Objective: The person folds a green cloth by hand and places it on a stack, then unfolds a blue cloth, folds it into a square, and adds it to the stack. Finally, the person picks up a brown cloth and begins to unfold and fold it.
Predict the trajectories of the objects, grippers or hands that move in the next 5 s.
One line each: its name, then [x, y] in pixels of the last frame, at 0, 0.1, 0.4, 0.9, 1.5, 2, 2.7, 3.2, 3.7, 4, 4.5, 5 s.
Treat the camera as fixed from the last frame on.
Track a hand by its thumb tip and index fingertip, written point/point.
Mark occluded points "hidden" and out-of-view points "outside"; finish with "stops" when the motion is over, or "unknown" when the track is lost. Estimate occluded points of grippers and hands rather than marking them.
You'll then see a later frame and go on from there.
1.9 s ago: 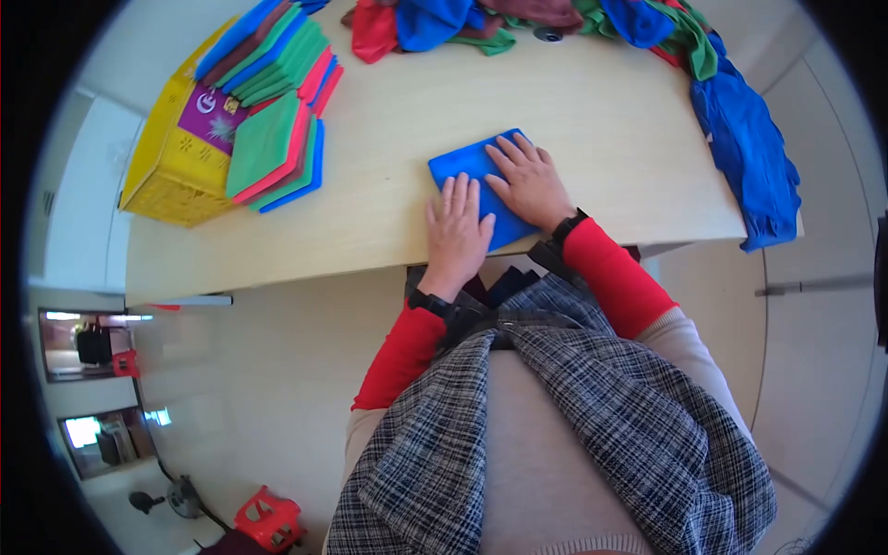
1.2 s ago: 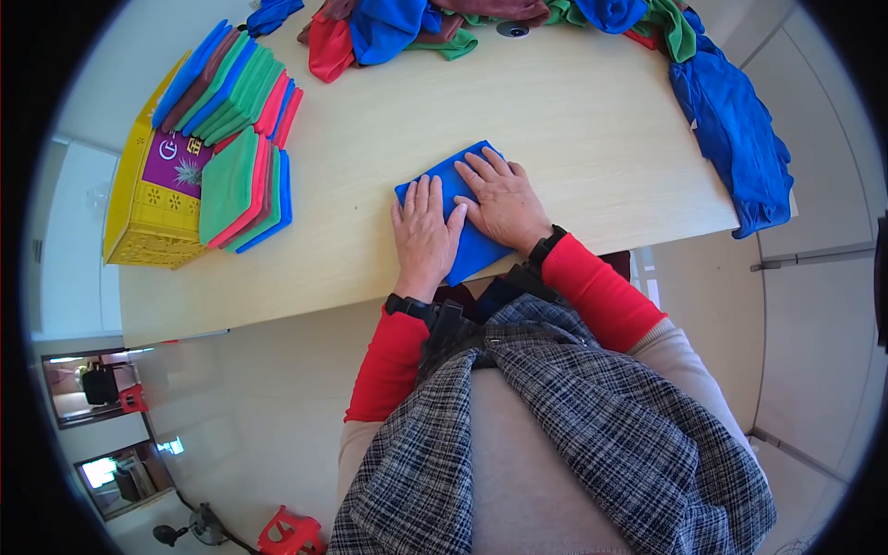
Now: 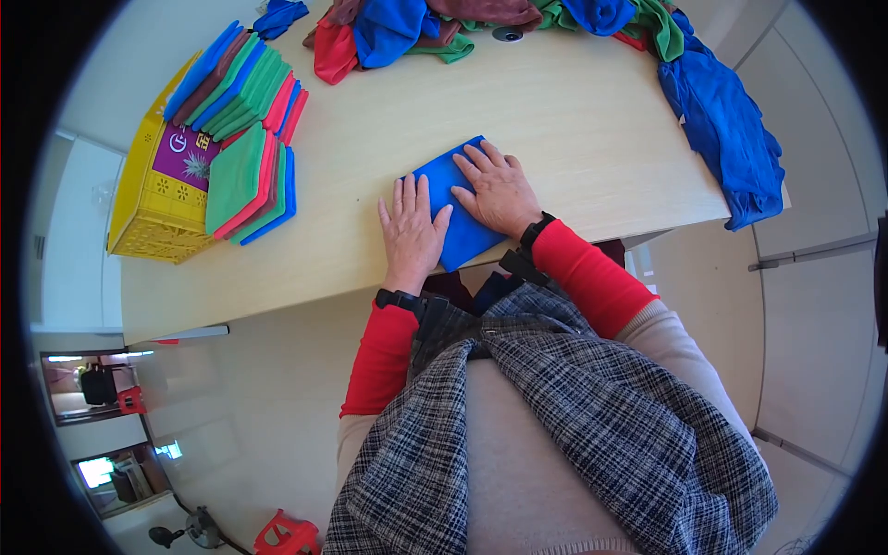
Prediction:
folded blue cloth: [454, 203] [454, 204] [453, 200] [456, 205] [462, 209] [464, 206] [456, 204] [455, 203] [458, 211] [432, 246] [334, 268] [215, 169]
left hand: [450, 210]/[420, 178] [454, 218]/[425, 183] [477, 246]/[450, 205] [433, 274]/[410, 244] [456, 271]/[439, 234] [464, 264]/[440, 226] [481, 226]/[446, 183] [477, 229]/[440, 190] [431, 269]/[407, 243] [403, 287]/[408, 275] [298, 286]/[308, 266] [194, 178]/[207, 170]
right hand: [456, 189]/[461, 155] [457, 189]/[462, 155] [457, 189]/[462, 155] [463, 179]/[476, 144] [443, 201]/[449, 162] [439, 210]/[437, 173] [452, 198]/[452, 162] [455, 193]/[459, 158] [453, 198]/[457, 162] [420, 241]/[416, 202] [456, 239]/[448, 206] [476, 234]/[474, 197]

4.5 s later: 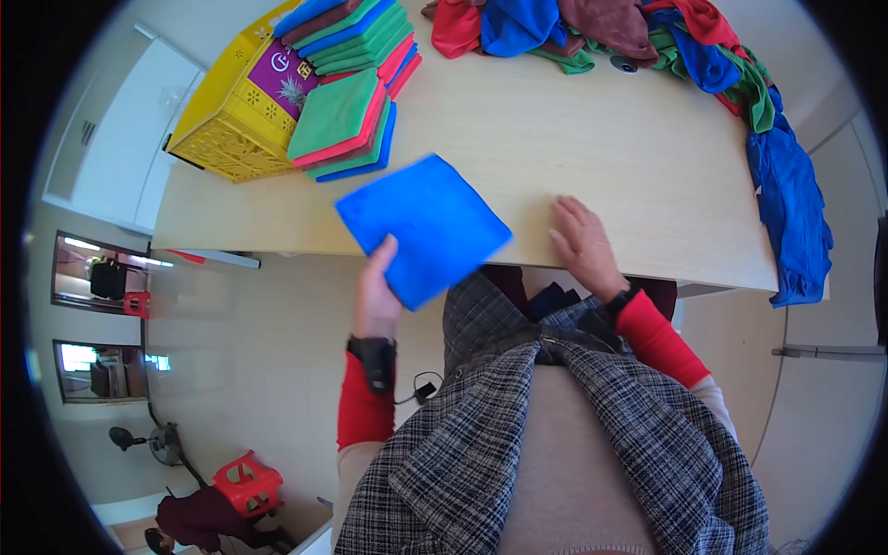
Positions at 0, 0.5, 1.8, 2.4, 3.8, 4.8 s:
folded blue cloth: [423, 229] [315, 98] [323, 105] stops
brown cloth: [606, 24] [606, 24] [606, 24] [606, 24] [620, 202] [603, 205]
left hand: [387, 234]/[397, 219] [293, 99]/[307, 96] [467, 203]/[470, 203] [496, 215]/[493, 206] [520, 210]/[518, 209] [540, 205]/[538, 217]
right hand: [550, 238]/[552, 205] [570, 239]/[577, 205] [601, 190]/[598, 179] [625, 45]/[616, 54] [667, 194]/[666, 196] [627, 122]/[635, 93]

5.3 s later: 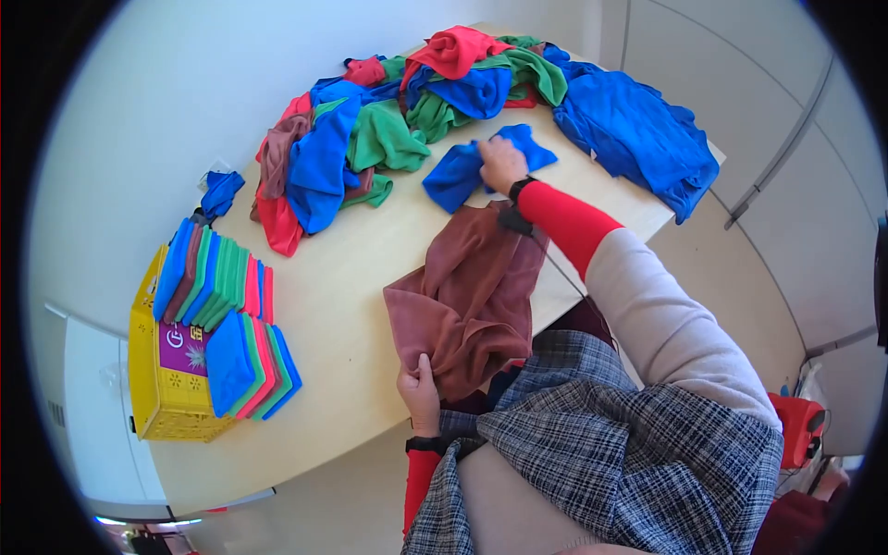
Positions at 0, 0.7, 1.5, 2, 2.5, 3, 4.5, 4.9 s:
brown cloth: [468, 298] [464, 303] [450, 344] [405, 340] [342, 275] [377, 333] [376, 367] [378, 358]
crumpled blue cloth: [480, 165] [453, 145] stops
left hand: [422, 354]/[427, 361] [407, 360]/[418, 357] [357, 421]/[361, 416] [231, 375]/[238, 378] [221, 385]/[224, 378] [297, 435]/[296, 429] [202, 392]/[209, 390] [214, 374]/[222, 374]
right hand: [487, 164]/[480, 148] [534, 212]/[536, 193] [560, 214]/[556, 216] [529, 120]/[520, 125] [532, 102]/[522, 101] [552, 236]/[544, 228] [525, 105]/[516, 103] [460, 159]/[458, 160]

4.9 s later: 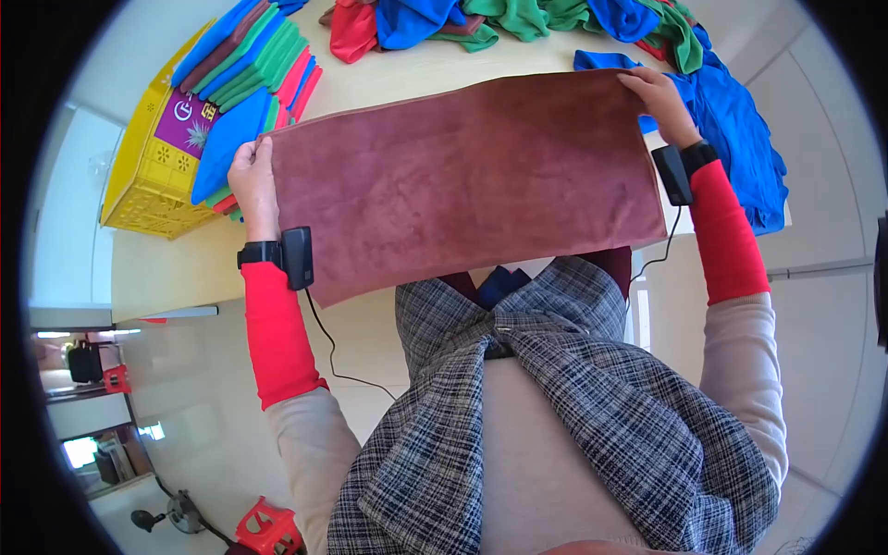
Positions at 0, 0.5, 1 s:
brown cloth: [465, 183] [358, 134] [354, 117]
left hand: [266, 136]/[273, 140] [324, 80]/[323, 85] [339, 98]/[331, 88]
right hand: [621, 74]/[614, 74] [381, 78]/[388, 85] [344, 82]/[347, 100]

